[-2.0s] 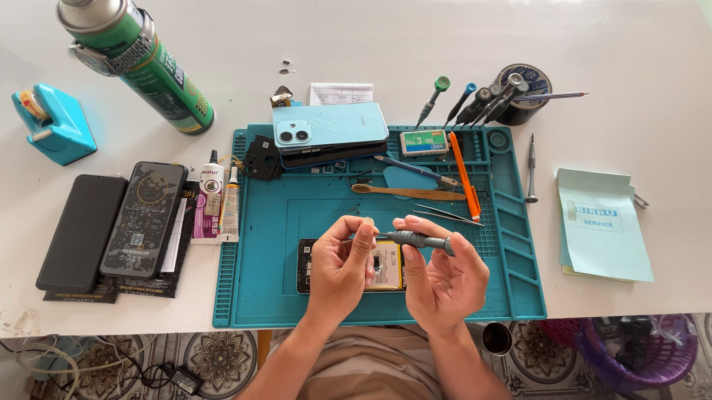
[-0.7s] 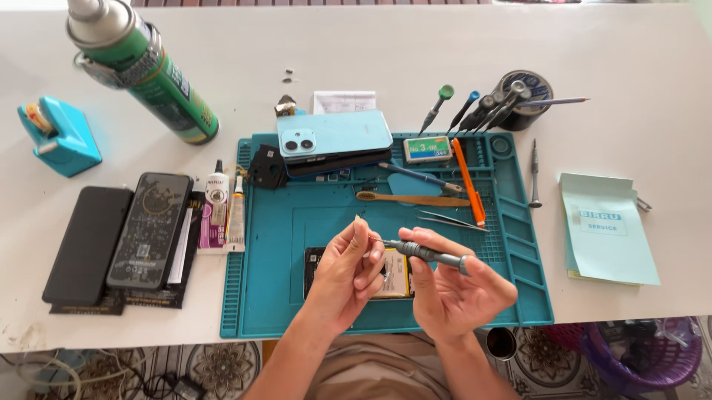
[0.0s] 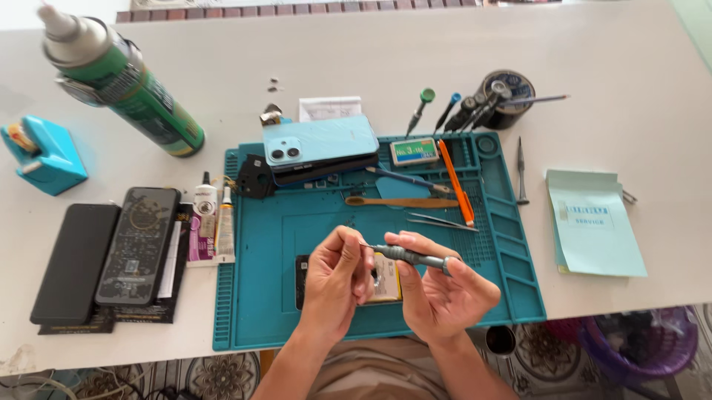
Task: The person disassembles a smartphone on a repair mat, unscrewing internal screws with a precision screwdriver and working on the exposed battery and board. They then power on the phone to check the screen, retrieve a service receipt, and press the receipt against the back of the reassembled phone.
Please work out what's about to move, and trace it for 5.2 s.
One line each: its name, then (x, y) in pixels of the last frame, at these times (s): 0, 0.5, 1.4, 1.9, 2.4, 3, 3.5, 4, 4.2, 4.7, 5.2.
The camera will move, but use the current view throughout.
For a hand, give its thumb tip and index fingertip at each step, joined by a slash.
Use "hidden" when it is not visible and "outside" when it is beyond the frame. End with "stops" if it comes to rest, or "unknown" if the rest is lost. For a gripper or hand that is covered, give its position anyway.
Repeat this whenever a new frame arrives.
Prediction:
grey precision screwdriver: (409, 257) (426, 257) (434, 237) (441, 236) (440, 237) (443, 240) (444, 238) (446, 238) (445, 239) (555, 281) (411, 269)
left hand: (347, 235)/(360, 251) (350, 237)/(366, 253) (297, 231)/(301, 221) (335, 232)/(339, 218) (345, 221)/(339, 218) (323, 221)/(326, 217) (335, 217)/(325, 215) (319, 223)/(316, 215) (330, 223)/(323, 221) (285, 230)/(292, 243) (335, 241)/(348, 261)
right hand: (403, 266)/(455, 257) (418, 264)/(474, 258) (423, 242)/(471, 235) (428, 239)/(473, 236) (430, 242)/(478, 235) (431, 243)/(479, 237) (433, 239)/(483, 238) (435, 240)/(484, 237) (436, 241)/(485, 238) (561, 284)/(595, 260) (407, 271)/(461, 272)

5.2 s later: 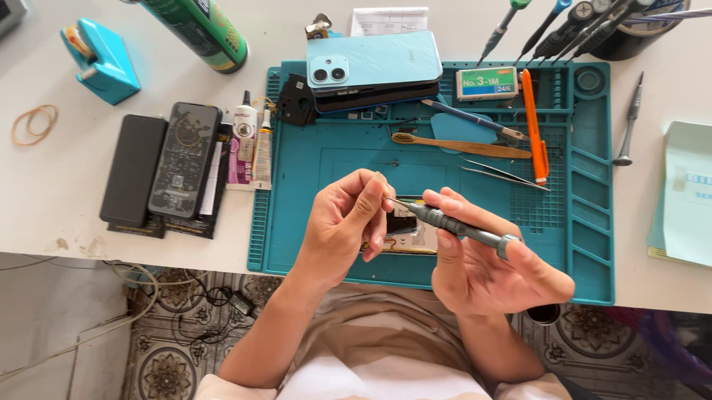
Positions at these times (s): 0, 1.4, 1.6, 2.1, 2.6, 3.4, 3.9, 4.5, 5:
grey precision screwdriver: (454, 226) (481, 232) (496, 233) (516, 203) (505, 214) (499, 221) (493, 222) (503, 207) (507, 198)
tiny screw: (387, 198) (409, 203) (424, 204) (458, 197) (441, 218) (439, 220) (439, 220) (458, 206) (460, 205)
left hand: (374, 181)/(385, 205) (401, 195)/(405, 210) (417, 200)/(419, 214) (433, 221)/(427, 188) (441, 223)/(433, 213) (434, 225)/(429, 216) (435, 223)/(431, 215) (439, 230)/(429, 210) (440, 229)/(431, 211)
right hand: (449, 227)/(517, 239) (472, 233)/(548, 246) (489, 233)/(572, 246) (501, 207)/(565, 207) (497, 216)/(560, 210) (491, 227)/(556, 214) (484, 230)/(548, 218) (488, 213)/(540, 203) (495, 203)/(543, 192)

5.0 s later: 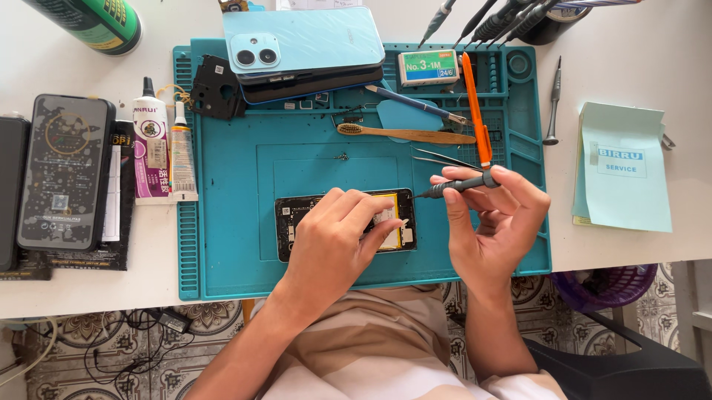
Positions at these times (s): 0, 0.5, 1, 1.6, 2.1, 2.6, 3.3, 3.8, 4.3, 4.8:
grey precision screwdriver: (461, 186) (458, 197) (460, 198) (456, 201) (454, 197) (445, 194) (441, 205) (438, 207) (447, 197) (443, 195)
tiny screw: (415, 197) (405, 214) (402, 214) (401, 212) (414, 200) (413, 196) hidden hidden hidden hidden
left hand: (397, 223)/(386, 206) (403, 222)/(396, 212) (398, 220)/(388, 214) (404, 224)/(391, 203) (410, 234)/(388, 206) (406, 231)/(385, 206) (400, 212)/(397, 201) (396, 212)/(388, 205) (408, 220)/(388, 203) (407, 222)/(387, 204)
right hand: (448, 192)/(494, 178) (451, 199)/(503, 182) (450, 204)/(504, 182) (451, 206)/(504, 190) (443, 204)/(490, 194) (432, 201)/(471, 189) (429, 216)/(473, 195) (423, 217)/(466, 200) (431, 206)/(475, 194) (428, 201)/(468, 189)

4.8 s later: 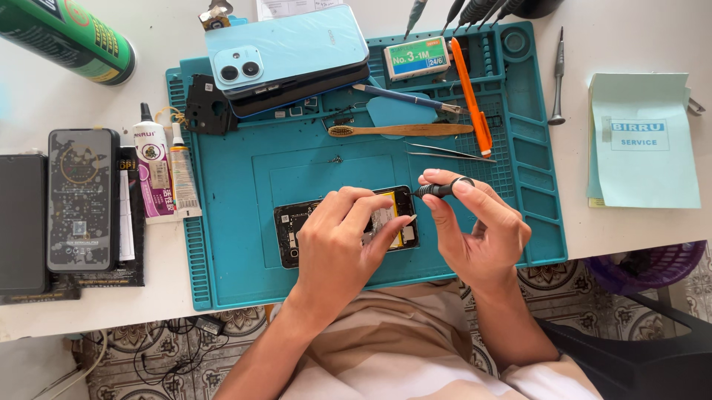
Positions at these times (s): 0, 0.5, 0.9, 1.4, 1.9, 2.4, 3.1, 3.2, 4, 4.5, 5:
grey precision screwdriver: (439, 190) (437, 189) (438, 190) (439, 191) (424, 191) (420, 186) (411, 190) (412, 187) (412, 194) (411, 193) (424, 185)
left hand: (407, 220)/(385, 203) (408, 220)/(385, 199) (408, 219)/(384, 201) (408, 220)/(384, 200) (403, 221)/(382, 199) (329, 169)/(322, 156) (325, 157)/(314, 158) (330, 164)/(318, 158) (328, 164)/(332, 157) (332, 159)/(322, 159) (325, 160)/(325, 151)
right hand: (426, 197)/(463, 183) (420, 197)/(459, 184) (424, 197)/(459, 183) (423, 199)/(461, 184) (413, 211)/(435, 189) (411, 199)/(426, 178) (404, 205)/(414, 184) (405, 204)/(413, 183) (404, 198)/(425, 189) (403, 201)/(417, 190) (415, 196)/(435, 177)

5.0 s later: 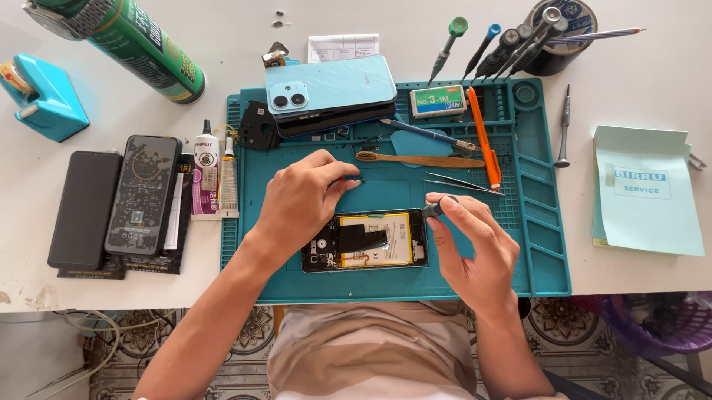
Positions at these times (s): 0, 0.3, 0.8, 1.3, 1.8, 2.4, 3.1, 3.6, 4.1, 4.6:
grey precision screwdriver: (436, 208) (435, 210) (477, 247) (434, 243) (431, 244) (433, 246) (431, 247) (433, 245) (480, 265) (459, 265)
tiny screw: hidden hidden hidden (379, 217) (378, 217) (376, 219) (375, 220) (377, 221) (434, 258) (424, 263)
left hand: (350, 181)/(350, 173) (358, 176)/(345, 178) (363, 205)/(374, 223) (362, 206)/(374, 222) (368, 210)/(379, 225) (363, 208)/(373, 227) (363, 211)/(373, 230) (365, 215)/(380, 224) (405, 270)/(394, 251) (409, 264)/(401, 261)
right hand: (427, 218)/(445, 200) (427, 218)/(445, 202) (459, 248)/(523, 256) (424, 243)/(485, 253) (422, 244)/(483, 254) (423, 246)/(485, 255) (422, 250)/(482, 262) (422, 248)/(483, 258) (472, 268)/(523, 259) (449, 270)/(477, 256)

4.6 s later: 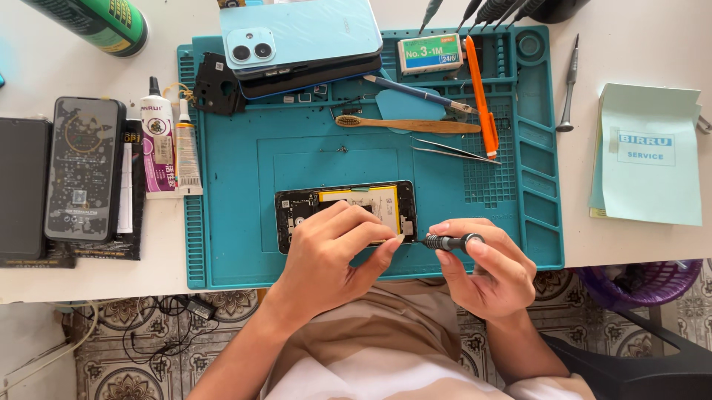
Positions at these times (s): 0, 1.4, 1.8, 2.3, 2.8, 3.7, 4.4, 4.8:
grey precision screwdriver: (451, 242) (433, 250) (430, 247) (432, 248) (431, 245) (474, 213) stops
left hand: (397, 242)/(388, 239) (401, 244)/(392, 238) (402, 243)/(390, 238) (402, 243)/(394, 234) (403, 243)/(402, 228) (322, 152)/(326, 135) (321, 146)/(313, 145) (316, 152)/(312, 150)
right hand: (440, 246)/(472, 235) (423, 260)/(440, 256) (418, 262)/(434, 254) (421, 259)/(439, 253) (422, 252)/(443, 241) (466, 221)/(516, 187) stops

